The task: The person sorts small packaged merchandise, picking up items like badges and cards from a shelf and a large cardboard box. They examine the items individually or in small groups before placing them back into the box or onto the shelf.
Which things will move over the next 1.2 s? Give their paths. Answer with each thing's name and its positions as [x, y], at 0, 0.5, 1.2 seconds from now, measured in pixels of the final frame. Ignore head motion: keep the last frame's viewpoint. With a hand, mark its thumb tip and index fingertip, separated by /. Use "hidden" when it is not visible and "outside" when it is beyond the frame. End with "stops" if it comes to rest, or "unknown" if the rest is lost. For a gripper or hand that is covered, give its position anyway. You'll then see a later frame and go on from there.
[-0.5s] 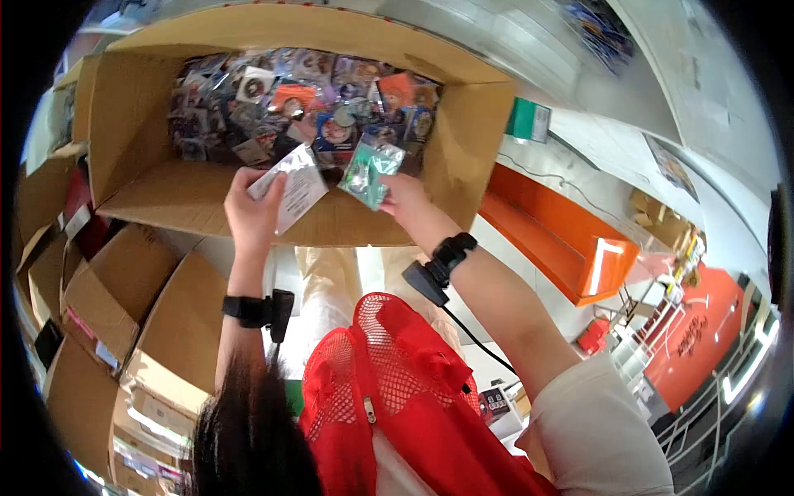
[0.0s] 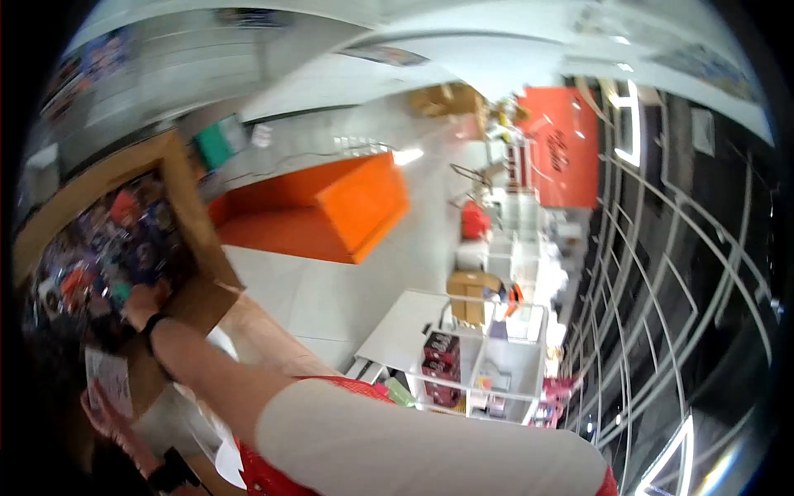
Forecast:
green packaged badge: [119, 293] [105, 249] [72, 254]
sleeved card with pink front and white back: [109, 381] [98, 373] [90, 363]
right hand: [132, 292]/[136, 296] [115, 272]/[117, 271] [122, 314]/[127, 325]

